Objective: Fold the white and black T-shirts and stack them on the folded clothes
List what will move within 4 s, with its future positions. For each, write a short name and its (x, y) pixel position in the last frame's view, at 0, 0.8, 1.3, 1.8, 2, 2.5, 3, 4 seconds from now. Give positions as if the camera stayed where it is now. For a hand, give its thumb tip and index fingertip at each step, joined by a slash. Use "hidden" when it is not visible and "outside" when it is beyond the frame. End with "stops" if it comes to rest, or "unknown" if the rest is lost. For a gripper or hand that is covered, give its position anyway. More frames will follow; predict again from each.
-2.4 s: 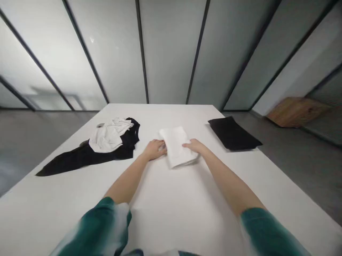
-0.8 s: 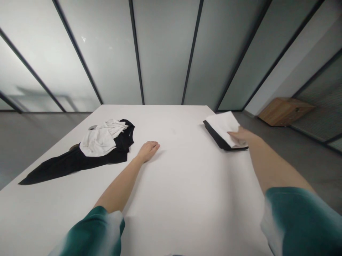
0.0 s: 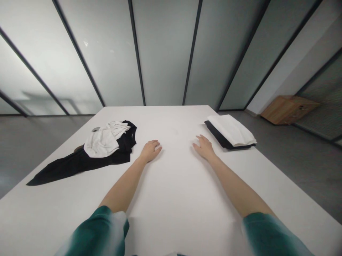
wrinkled white T-shirt: (105, 140) (105, 140) (105, 140) (105, 140) (105, 140) (104, 139) (126, 140) (172, 143)
left hand: (161, 147)/(160, 145) (159, 149)/(159, 144) (159, 149)/(159, 144) (159, 149)/(158, 143) (159, 147)/(158, 143) (127, 134)/(123, 133) unknown
right hand: (195, 144)/(195, 137) (193, 147)/(192, 143) (194, 147)/(192, 143) (194, 147)/(192, 143) (193, 147)/(192, 143) (193, 147)/(192, 143) (193, 147)/(192, 143) (187, 149)/(185, 145)

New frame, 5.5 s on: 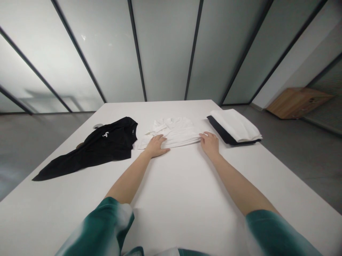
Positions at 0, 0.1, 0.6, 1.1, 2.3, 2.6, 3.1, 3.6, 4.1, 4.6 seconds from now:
wrinkled white T-shirt: (173, 134) (173, 133) (171, 132) (177, 130) (174, 128) (177, 129) (175, 128) (172, 149) stops
left hand: (168, 148)/(166, 139) (168, 147)/(166, 140) (164, 143)/(161, 136) (161, 125)/(161, 129) (165, 122)/(165, 124) (155, 128)/(156, 126) (146, 125)/(149, 126) (157, 143)/(159, 143) (160, 141)/(156, 134) (160, 146)/(155, 138)
right hand: (201, 139)/(198, 135) (204, 138)/(200, 136) (192, 143)/(190, 140) (199, 126)/(195, 125) (190, 128)/(188, 129) (203, 118)/(199, 119) (205, 125)/(201, 124) (192, 148)/(192, 151) (184, 145)/(186, 136) (186, 153)/(186, 143)

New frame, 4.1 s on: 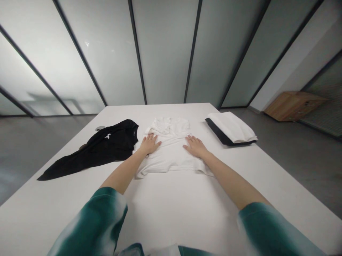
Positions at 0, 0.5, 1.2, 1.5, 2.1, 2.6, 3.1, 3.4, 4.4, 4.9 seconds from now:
wrinkled white T-shirt: (172, 147) (171, 149) (172, 147) (172, 146) (173, 154) (171, 155) (173, 153) (173, 152) (171, 145) (172, 148)
left hand: (161, 143)/(157, 136) (160, 148)/(155, 140) (164, 142)/(158, 135) (163, 141)/(159, 135) (160, 148)/(157, 148) (161, 129)/(160, 128) (153, 139)/(148, 132) (160, 147)/(154, 138) (160, 155)/(155, 145) (160, 148)/(157, 141)
right hand: (183, 146)/(185, 138) (185, 154)/(185, 145) (186, 142)/(187, 136) (187, 142)/(188, 134) (189, 151)/(190, 151) (179, 130)/(179, 131) (190, 136)/(193, 129) (187, 146)/(192, 138) (187, 154)/(189, 145) (186, 148)/(188, 141)

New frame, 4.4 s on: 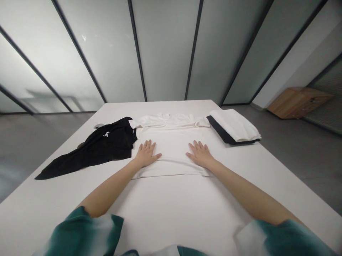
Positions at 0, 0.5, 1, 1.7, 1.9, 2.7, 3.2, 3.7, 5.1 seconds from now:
wrinkled white T-shirt: (172, 143) (172, 146) (173, 148) stops
left hand: (160, 153)/(154, 143) (160, 146)/(157, 139) (160, 142)/(157, 139) (159, 144)/(155, 137) (157, 141)/(154, 136) (130, 128)/(129, 126) (161, 140)/(162, 135) (161, 142)/(162, 140) (163, 143)/(162, 138)
right hand: (187, 153)/(190, 144) (187, 146)/(189, 139) (185, 141)/(188, 140) (183, 144)/(186, 137) (185, 142)/(188, 138) (206, 131)/(208, 130) (211, 124)/(210, 124) (213, 122)/(212, 119) (204, 135)/(204, 133)

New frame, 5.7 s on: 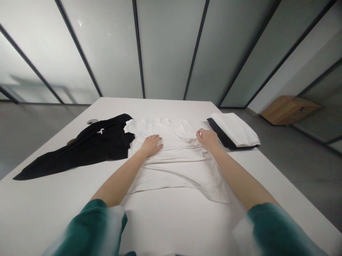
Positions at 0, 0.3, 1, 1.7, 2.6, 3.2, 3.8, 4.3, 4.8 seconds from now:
left hand: (162, 145)/(162, 139) (162, 145)/(162, 140) (162, 145)/(162, 140) (162, 145)/(162, 140) (161, 145)/(161, 139) (137, 126)/(138, 125) (128, 121)/(125, 122) (124, 125)/(126, 123) (148, 124)/(152, 114)
right hand: (197, 133)/(198, 135) (182, 130)/(184, 125) (181, 138)/(180, 137) (183, 129)/(181, 132) (184, 140)/(183, 142) (186, 141)/(185, 143) stops

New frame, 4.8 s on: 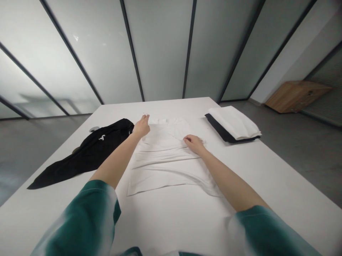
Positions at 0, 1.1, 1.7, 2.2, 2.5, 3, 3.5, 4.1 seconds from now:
left hand: (146, 126)/(149, 116) (144, 136)/(143, 134) (139, 140)/(141, 139) (149, 137)/(146, 138) (160, 136)/(156, 133) (162, 137)/(157, 131) (163, 137)/(156, 130) (166, 138)/(160, 132)
right hand: (185, 140)/(183, 142) (184, 140)/(182, 141) (184, 140)/(182, 142) (185, 140)/(183, 142) (189, 136)/(186, 136) (173, 137)/(173, 135) (177, 125)/(175, 127) (172, 140)/(174, 133)

